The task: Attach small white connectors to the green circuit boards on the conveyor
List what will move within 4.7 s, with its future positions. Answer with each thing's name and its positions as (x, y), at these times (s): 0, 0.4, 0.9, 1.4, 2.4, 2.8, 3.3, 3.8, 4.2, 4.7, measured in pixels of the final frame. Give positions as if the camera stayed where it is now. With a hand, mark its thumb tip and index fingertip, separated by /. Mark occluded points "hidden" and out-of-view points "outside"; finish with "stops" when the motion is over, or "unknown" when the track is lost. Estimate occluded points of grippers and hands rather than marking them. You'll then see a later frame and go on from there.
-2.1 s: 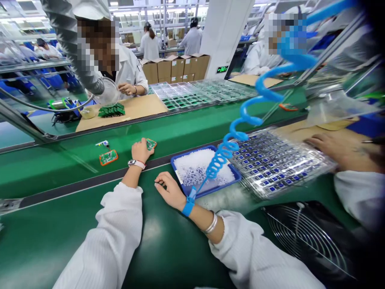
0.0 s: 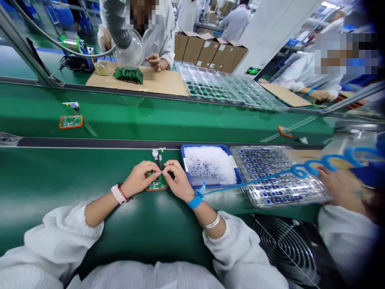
green circuit board in orange case: (156, 182) (154, 181) (154, 181) (156, 175) (149, 178) (150, 179) (153, 178) (157, 151) (143, 127) (138, 127)
left hand: (160, 172)/(161, 173) (158, 174)/(159, 177) (158, 176)/(157, 170) (160, 185)/(159, 166) (160, 173)/(161, 174) (161, 171)/(162, 173) (159, 170)/(159, 169) (157, 155)/(151, 134) (148, 132)/(142, 116) (147, 133)/(143, 122)
right hand: (165, 172)/(164, 176) (162, 175)/(161, 178) (170, 175)/(168, 179) (212, 178)/(213, 183) (165, 172)/(164, 175) (164, 170)/(163, 173) (163, 170)/(163, 174) (176, 160)/(169, 162) (171, 162)/(166, 165) (169, 163)/(166, 167)

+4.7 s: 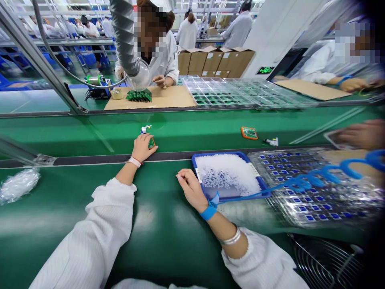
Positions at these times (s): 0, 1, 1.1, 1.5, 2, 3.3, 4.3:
green circuit board in orange case: (149, 143) (131, 145) stops
left hand: (157, 147)/(154, 137) (183, 198)/(189, 178) (182, 196)/(190, 177) (181, 190)/(192, 179) (178, 186)/(187, 183) (177, 182)/(181, 181) (179, 182)/(183, 181)
right hand: (179, 176)/(177, 180) (184, 174)/(179, 173) (187, 172)/(179, 175) (188, 173)/(179, 181) (184, 175)/(180, 184) (180, 179)/(180, 178) (180, 179)/(179, 174)

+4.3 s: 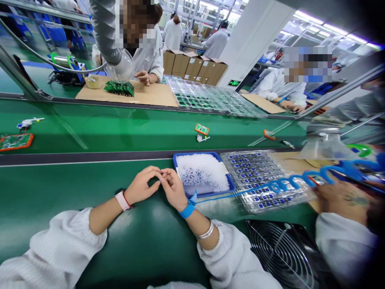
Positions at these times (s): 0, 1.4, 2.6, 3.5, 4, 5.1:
green circuit board in orange case: (202, 129) (202, 129) (202, 129) (202, 129) (202, 129) (159, 167)
left hand: (160, 181)/(164, 179) (160, 181)/(162, 180) (159, 182)/(163, 182) (156, 171)/(157, 170) (133, 126)/(131, 130) (153, 172)/(166, 170)
right hand: (161, 177)/(161, 172) (161, 178)/(162, 172) (161, 178)/(161, 173) (160, 178)/(161, 173) (158, 178)/(158, 173) (186, 178)/(183, 175)

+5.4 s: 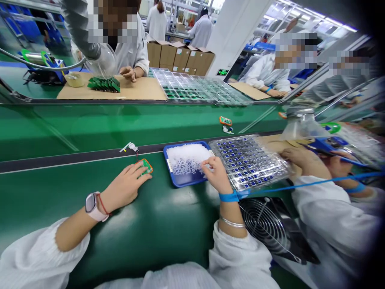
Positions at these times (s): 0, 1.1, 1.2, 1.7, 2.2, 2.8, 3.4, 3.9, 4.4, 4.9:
green circuit board in orange case: (143, 168) (130, 190) (130, 189) (135, 190) (143, 184) (139, 183) (137, 186) (139, 189) (142, 186) (118, 121)
left hand: (140, 184)/(151, 175) (146, 178)/(147, 180) (145, 180)/(146, 182) (144, 179)/(145, 182) (149, 194)/(148, 176) (148, 191)/(148, 175) (146, 177)/(147, 180) (145, 178)/(146, 181) (147, 187)/(147, 178) (122, 128)/(113, 117)
right hand: (201, 164)/(201, 166) (148, 177)/(148, 181) (148, 179)/(148, 182) (149, 179)/(149, 183) (197, 167)/(197, 170) (192, 169)/(193, 174) (150, 177)/(150, 181) (150, 178)/(150, 182) (152, 177)/(152, 181) (185, 157)/(184, 158)

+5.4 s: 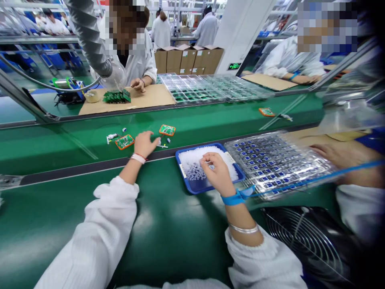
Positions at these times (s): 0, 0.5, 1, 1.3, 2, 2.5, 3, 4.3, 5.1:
green circuit board in orange case: (167, 130) (167, 130) (143, 138) (154, 145) (162, 186) (159, 195) (153, 196) (151, 193) (147, 196)
left hand: (158, 139)/(152, 135) (146, 142)/(149, 144) (148, 142)/(136, 136) (150, 152)/(142, 142) (157, 195)/(158, 179) (158, 204)/(159, 185) (159, 186)/(160, 187) (156, 188)/(158, 183) (157, 187)/(160, 190)
right hand: (202, 161)/(201, 163) (204, 162)/(204, 165) (213, 166)/(213, 168) (213, 174)/(213, 177) (215, 174)/(214, 178) (213, 174)/(212, 178) (163, 184)/(163, 188) (212, 176)/(213, 180) (162, 187)/(162, 191)

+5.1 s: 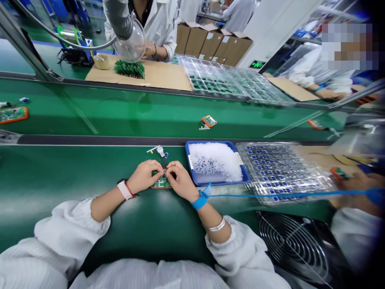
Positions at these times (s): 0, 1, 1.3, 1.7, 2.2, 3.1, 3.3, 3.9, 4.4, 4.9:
green circuit board in orange case: (161, 181) (169, 182) hidden (146, 120) (140, 118) (123, 117) stops
green circuit board in orange case: (209, 121) (209, 121) (209, 121) (209, 121) (209, 121) (209, 121) (209, 121) (165, 112) (153, 111) (115, 93)
left hand: (163, 172)/(164, 175) (165, 192)/(168, 170) (161, 142)/(156, 128) (139, 126)/(132, 111) (133, 122)/(129, 113) (137, 122)/(135, 116) (148, 121)/(145, 114) (151, 120)/(144, 109) (139, 119)/(132, 110) (110, 97)/(111, 99)
right hand: (167, 173)/(166, 177) (210, 163)/(209, 165) (219, 164)/(221, 167) (216, 161)/(217, 165) (222, 164)/(222, 167) (225, 173)/(221, 173) (225, 172)/(223, 174) (228, 175)/(221, 173) (228, 175)/(220, 173) (223, 173)/(217, 173)

